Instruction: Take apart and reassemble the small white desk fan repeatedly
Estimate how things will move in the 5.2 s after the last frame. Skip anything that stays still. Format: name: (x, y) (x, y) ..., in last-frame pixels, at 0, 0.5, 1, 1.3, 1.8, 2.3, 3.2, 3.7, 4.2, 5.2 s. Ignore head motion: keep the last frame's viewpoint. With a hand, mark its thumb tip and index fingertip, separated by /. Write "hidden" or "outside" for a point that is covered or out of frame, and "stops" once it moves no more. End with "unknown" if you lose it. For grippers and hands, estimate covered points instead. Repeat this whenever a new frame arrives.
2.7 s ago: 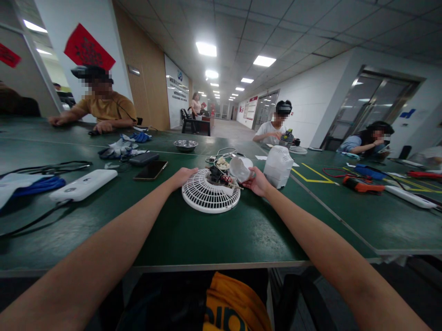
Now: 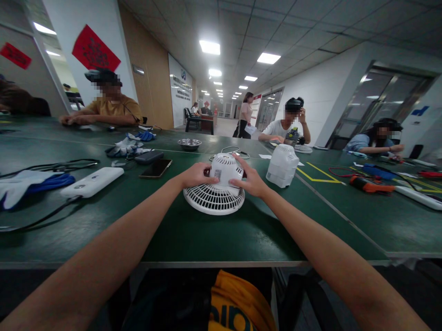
white fan grille with motor: (214, 196) (214, 196) (214, 196) (214, 196) (221, 196) (221, 196) (221, 197) (222, 191) (221, 186) (219, 182)
white vented motor cover: (226, 173) (226, 173) (225, 172) (225, 172) (226, 171) (226, 172) (226, 173) (226, 169) (230, 167) (234, 165)
left hand: (217, 182)/(218, 175) (218, 181)/(217, 174) (218, 182)/(219, 173) (217, 184)/(219, 171) (221, 187)/(220, 151) (222, 187)/(224, 155) (221, 192)/(224, 156) (222, 186)/(221, 152) (205, 167)/(203, 174) (199, 157)/(200, 169)
right hand: (232, 181)/(233, 155) (231, 182)/(233, 155) (229, 183)/(232, 156) (227, 184)/(233, 154) (233, 185)/(235, 156) (236, 188)/(232, 158) (233, 191)/(232, 160) (239, 184)/(235, 158) (247, 170)/(243, 160) (236, 179)/(246, 154)

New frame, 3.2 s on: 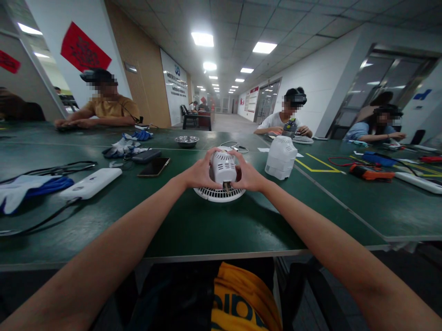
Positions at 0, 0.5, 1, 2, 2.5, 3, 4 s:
white fan grille with motor: (220, 191) (220, 186) (220, 181) (218, 177) (221, 163) (224, 167) (215, 166)
white vented motor cover: (224, 167) (225, 164) (228, 162) (232, 159) (240, 158) (248, 158) (254, 167)
left hand: (219, 186)/(220, 150) (220, 181)/(217, 147) (203, 163)/(201, 170) (196, 152)/(198, 165) (207, 159)/(206, 160) (211, 162)/(208, 164) (204, 166)/(201, 167)
right hand: (231, 185)/(229, 154) (237, 178)/(232, 151) (245, 163)/(240, 153) (234, 173)/(243, 147) unknown

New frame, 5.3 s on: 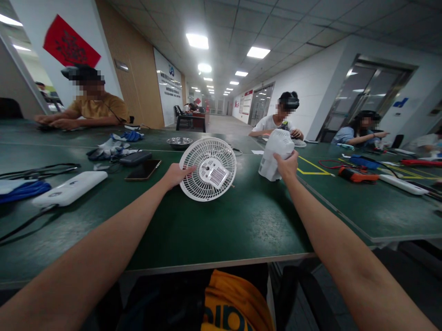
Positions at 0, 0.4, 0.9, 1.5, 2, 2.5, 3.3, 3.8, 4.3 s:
white vented motor cover: hidden (282, 142) (249, 148) (243, 167) stops
right hand: (276, 155)/(291, 150) (277, 153)/(294, 146) (251, 159)/(262, 148) (245, 170)/(255, 166) (248, 158)/(250, 170) (238, 167)/(242, 170) (246, 171)/(249, 174) (246, 170)/(249, 176) (228, 169)/(223, 176)

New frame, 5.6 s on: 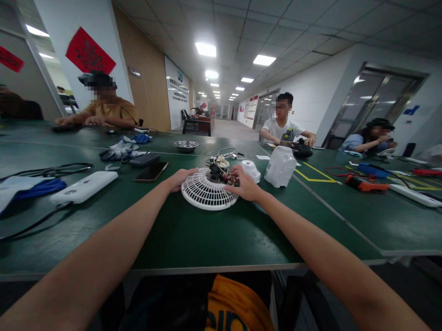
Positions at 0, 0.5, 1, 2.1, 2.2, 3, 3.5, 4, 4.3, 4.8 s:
white fan grille with motor: (211, 188) (211, 187) (211, 187) (211, 193) (211, 193) (210, 196) (210, 196) (218, 198) stops
white vented motor cover: (250, 171) (247, 172) (245, 166) (221, 170) (221, 170) (221, 173) (220, 173) (223, 173) stops
left hand: (199, 170)/(201, 174) (200, 170)/(200, 174) (200, 170)/(200, 174) (208, 172)/(211, 168) (211, 176)/(213, 170) (214, 183)/(213, 173) (215, 183)/(213, 172) (218, 190)/(216, 154) stops
right hand: (226, 187)/(230, 172) (249, 172)/(251, 161) (253, 162)/(247, 166) (228, 179)/(231, 159) (228, 180)/(231, 159) (226, 185)/(229, 159) (226, 184)/(230, 159) (230, 186)/(230, 160) (232, 187)/(230, 161) (228, 186)/(230, 162)

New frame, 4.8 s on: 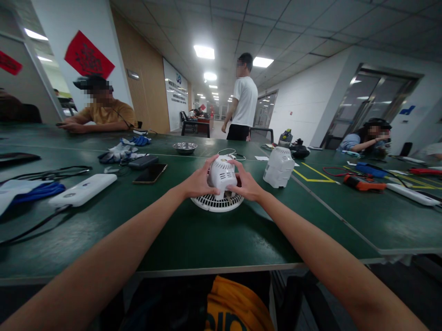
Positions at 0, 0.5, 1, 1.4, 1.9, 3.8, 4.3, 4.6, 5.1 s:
white fan grille with motor: (218, 199) (217, 193) (217, 192) (216, 191) (216, 192) (213, 182) (217, 172) (220, 175) (216, 176)
white vented motor cover: (223, 175) (226, 171) (226, 171) (227, 171) (227, 171) (232, 167) (228, 174) (234, 175) (249, 171)
left hand: (221, 192)/(218, 156) (212, 174)/(211, 161) (203, 171)/(197, 184) (203, 171)/(199, 183) (201, 171)/(199, 182) (189, 157)/(195, 170) (204, 167)/(203, 169) (208, 171)/(204, 172) (205, 173)/(202, 173)
right hand: (227, 187)/(229, 163) (232, 184)/(234, 157) (229, 188)/(235, 158) (230, 189)/(237, 157) (230, 188)/(237, 158) (231, 180)/(241, 157) (235, 170)/(225, 175) (236, 171)/(230, 169) (248, 178)/(253, 166)

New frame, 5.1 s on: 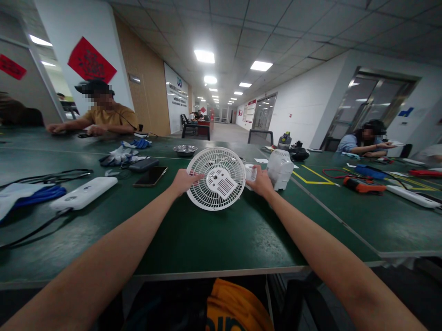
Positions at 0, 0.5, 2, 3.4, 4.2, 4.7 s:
white vented motor cover: hidden hidden hidden (282, 153) (246, 164) (246, 175)
right hand: (248, 180)/(253, 168) (275, 169)/(290, 158) (271, 166)/(287, 161) (277, 163)/(296, 153) (246, 172)/(253, 163) (242, 180)/(249, 170)

